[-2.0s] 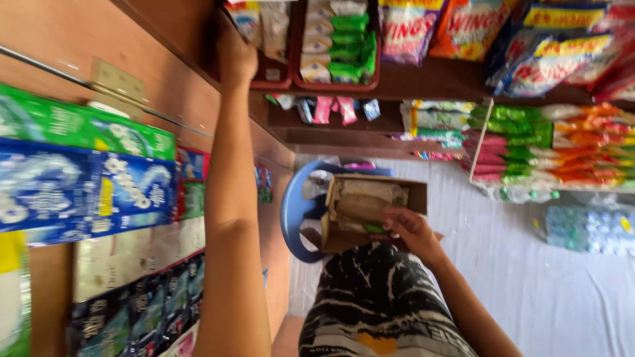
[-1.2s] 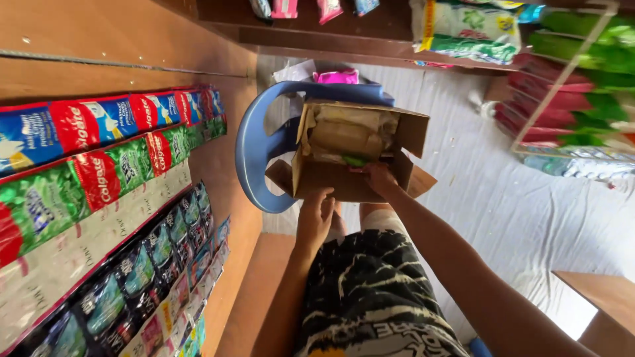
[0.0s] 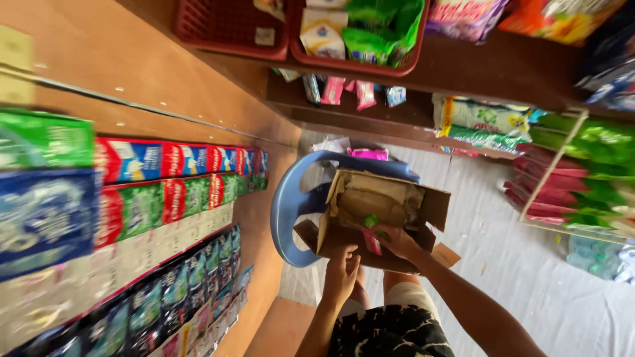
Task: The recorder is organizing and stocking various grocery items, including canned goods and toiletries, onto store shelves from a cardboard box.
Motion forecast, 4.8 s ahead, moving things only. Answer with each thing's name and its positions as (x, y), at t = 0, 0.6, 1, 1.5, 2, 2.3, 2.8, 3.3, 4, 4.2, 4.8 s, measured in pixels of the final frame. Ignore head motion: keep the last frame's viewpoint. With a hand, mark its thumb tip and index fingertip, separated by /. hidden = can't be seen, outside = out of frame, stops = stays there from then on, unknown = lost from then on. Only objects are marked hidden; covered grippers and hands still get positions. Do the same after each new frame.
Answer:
pink soap packet: (372, 241) (366, 262) (300, 194) outside hidden hidden hidden hidden hidden hidden hidden
green soap packet: (371, 222) (385, 225) (423, 239) (435, 243) (425, 234) (420, 225) (410, 227) (405, 229) (398, 227) (389, 226) (367, 220)
left hand: (360, 258)/(355, 246) (380, 279)/(378, 259) (299, 213)/(304, 185) outside outside outside outside outside outside (211, 38)/(206, 33) (355, 233)/(367, 213)
right hand: (375, 238)/(371, 231) (385, 264)/(382, 247) (428, 280)/(433, 256) (439, 281)/(448, 258) (428, 260)/(438, 240) (422, 249)/(430, 228) (412, 250)/(417, 230) (407, 251)/(413, 229) (399, 253)/(402, 232) (388, 262)/(410, 218) (362, 267)/(375, 234)

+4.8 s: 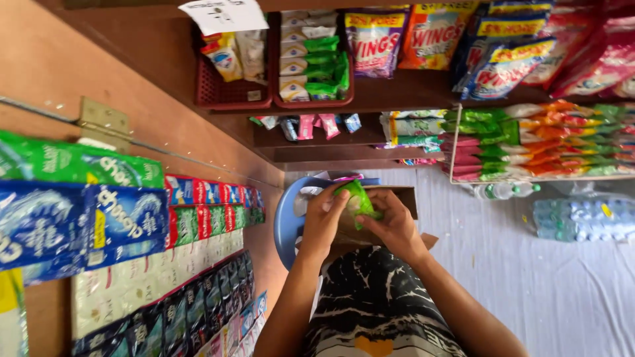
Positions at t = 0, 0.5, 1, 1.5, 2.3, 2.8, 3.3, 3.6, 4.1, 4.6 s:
green soap packet: (357, 201) (387, 207) (377, 197) (325, 165) (235, 76) hidden hidden hidden hidden hidden
left hand: (349, 194)/(354, 183) (362, 201)/(361, 202) (357, 203)/(350, 195) (336, 174)/(311, 155) (264, 101)/(222, 81) (362, 324)/(355, 318) outside outside outside outside
right hand: (359, 218)/(362, 196) (416, 205)/(400, 204) (402, 195)/(389, 193) (381, 203)/(380, 184) (356, 233)/(349, 222) (371, 303)/(372, 305) outside outside outside outside

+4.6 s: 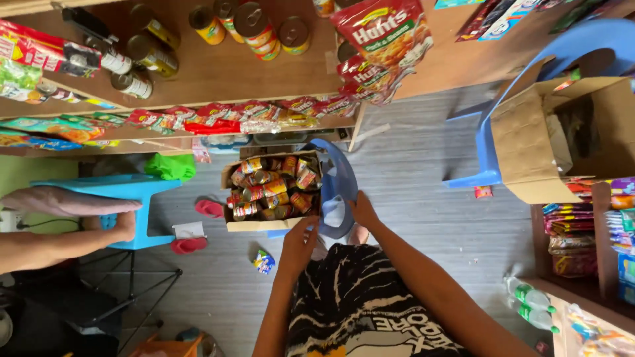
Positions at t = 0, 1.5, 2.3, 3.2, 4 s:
small red-label can: hidden (248, 182) (190, 77) (191, 70) (191, 70)
left hand: (317, 228)/(317, 218) (251, 189)/(243, 171) (214, 91)/(185, 65) (313, 186)/(316, 170) (304, 186)/(302, 167)
right hand: (348, 199)/(356, 197) (288, 205)/(292, 199) (263, 169)/(269, 156) (295, 204)/(299, 199) (293, 207)/(301, 194)

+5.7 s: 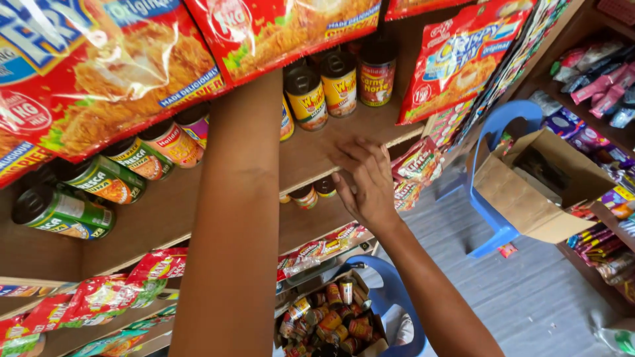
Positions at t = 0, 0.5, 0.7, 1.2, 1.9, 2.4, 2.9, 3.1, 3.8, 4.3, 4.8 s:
yellow-label can: hidden hidden hidden hidden (295, 304) (295, 304) (293, 304) (293, 305) (334, 298) (336, 311) (304, 176)
right hand: (335, 173)/(337, 154) (334, 171)/(337, 152) (333, 175)/(335, 156) (338, 204)/(343, 173) (362, 356)/(358, 342) (350, 356)/(354, 346) (351, 356)/(351, 345) (350, 351)/(349, 344) (339, 323)/(345, 287) (352, 323)/(344, 300) (358, 329)/(355, 299)

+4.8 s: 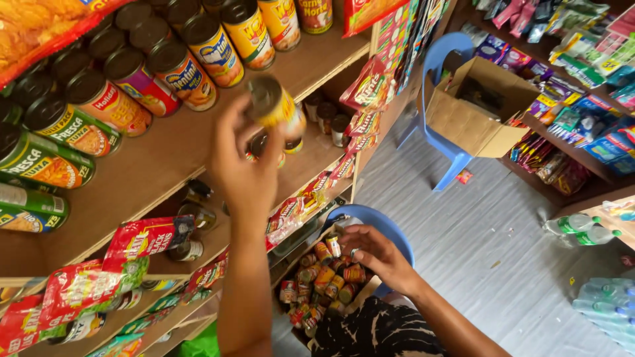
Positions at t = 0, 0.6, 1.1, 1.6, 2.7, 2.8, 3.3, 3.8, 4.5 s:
yellow-label can: (276, 107) (275, 51) hidden hidden hidden hidden hidden (267, 30) (261, 29)
yellow-label can: hidden hidden hidden (324, 271) (321, 265) (320, 262) (335, 252) (345, 208) (299, 23)
left hand: (281, 126)/(253, 99) (291, 70)/(255, 28) (319, 150)/(290, 126) (314, 280)/(313, 279) (323, 274)/(320, 257) (323, 275)/(316, 253) (345, 278)/(318, 251) (351, 220)/(329, 192) (277, 51)/(250, 7)
right hand: (356, 255)/(347, 233) (350, 261)/(341, 243) (361, 255)/(352, 242) (363, 264)/(359, 262) (366, 280)/(362, 276) (363, 278)/(360, 273) (342, 275)/(343, 247) (348, 228)/(354, 191) (293, 56)/(318, 18)

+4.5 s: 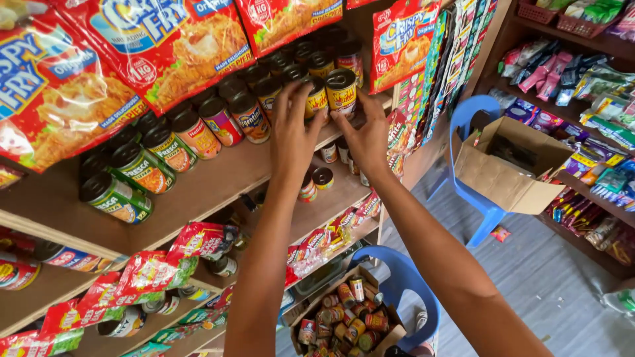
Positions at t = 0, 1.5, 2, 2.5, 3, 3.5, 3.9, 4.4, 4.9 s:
yellow-label can: (341, 93) (342, 91) hidden hidden hidden hidden (349, 83) stops
small can with yellow-orange label: hidden hidden hidden hidden (320, 310) (345, 288) (349, 260) (335, 180) hidden
left hand: (324, 112)/(309, 84) (323, 127)/(301, 98) (337, 312)/(335, 307) (334, 340)/(320, 330) (331, 306)/(324, 301) (344, 303)/(334, 293) (352, 284)/(330, 255) (345, 195)/(317, 162) (271, 42)/(261, 28)
right hand: (335, 115)/(355, 90) (341, 131)/(363, 96) (382, 314)/(379, 302) (372, 333)/(369, 321) (380, 334)/(377, 321) (363, 304)/(366, 291) (355, 274)/(355, 245) (371, 240)/(379, 195) (384, 255)/(379, 229)

